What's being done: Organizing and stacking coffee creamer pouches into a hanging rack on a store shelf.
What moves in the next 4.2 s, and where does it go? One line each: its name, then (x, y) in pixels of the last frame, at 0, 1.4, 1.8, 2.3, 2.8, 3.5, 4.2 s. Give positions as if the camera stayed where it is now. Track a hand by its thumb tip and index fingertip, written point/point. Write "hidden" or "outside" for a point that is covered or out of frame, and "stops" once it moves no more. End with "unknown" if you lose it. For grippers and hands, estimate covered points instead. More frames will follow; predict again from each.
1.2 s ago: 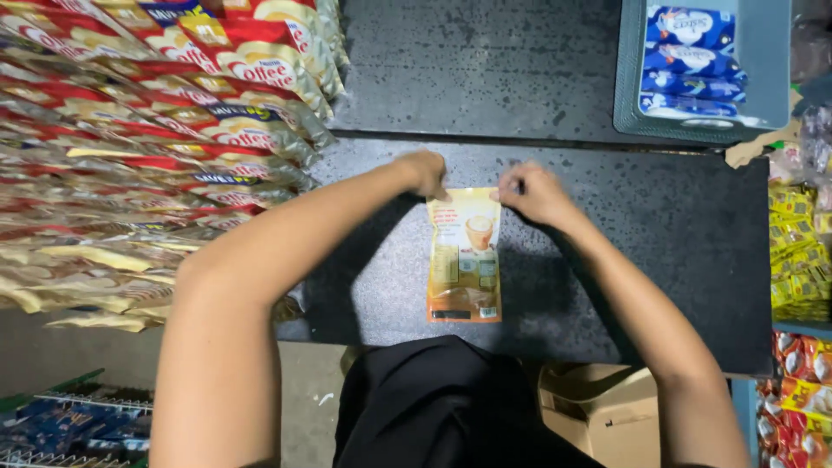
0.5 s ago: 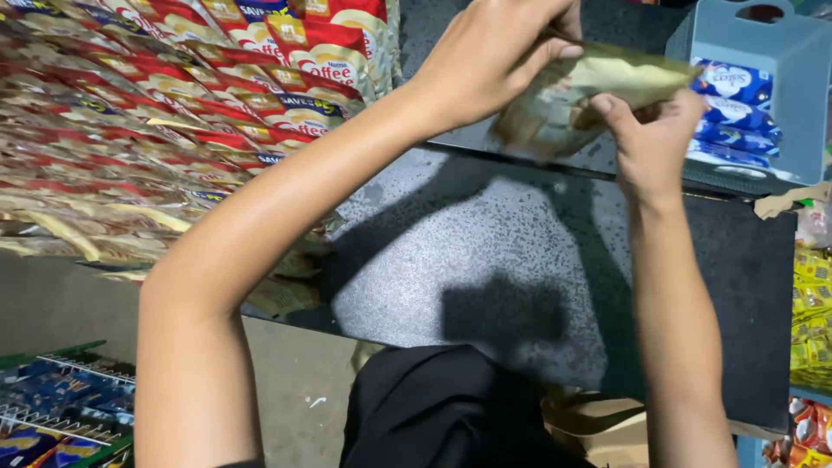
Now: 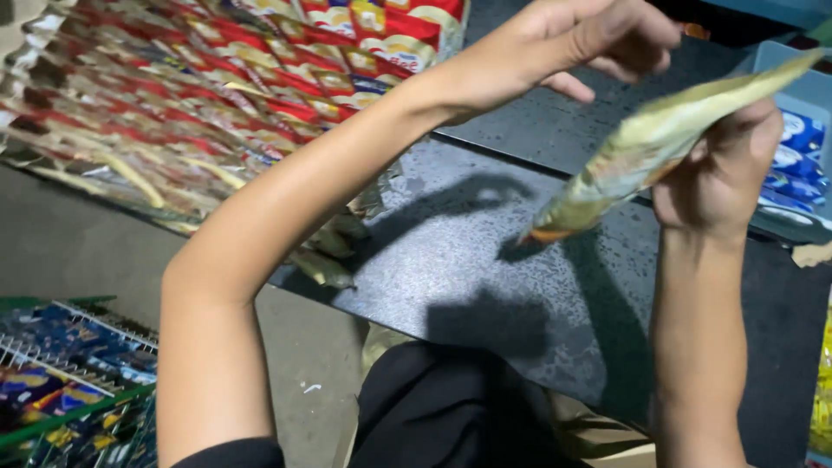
Coffee-mate creamer pouch: (657, 140) outside outside outside outside outside outside
left hand: (630, 31)/(666, 35) outside outside outside outside outside outside
right hand: (758, 120)/(702, 131) outside outside outside outside outside unknown

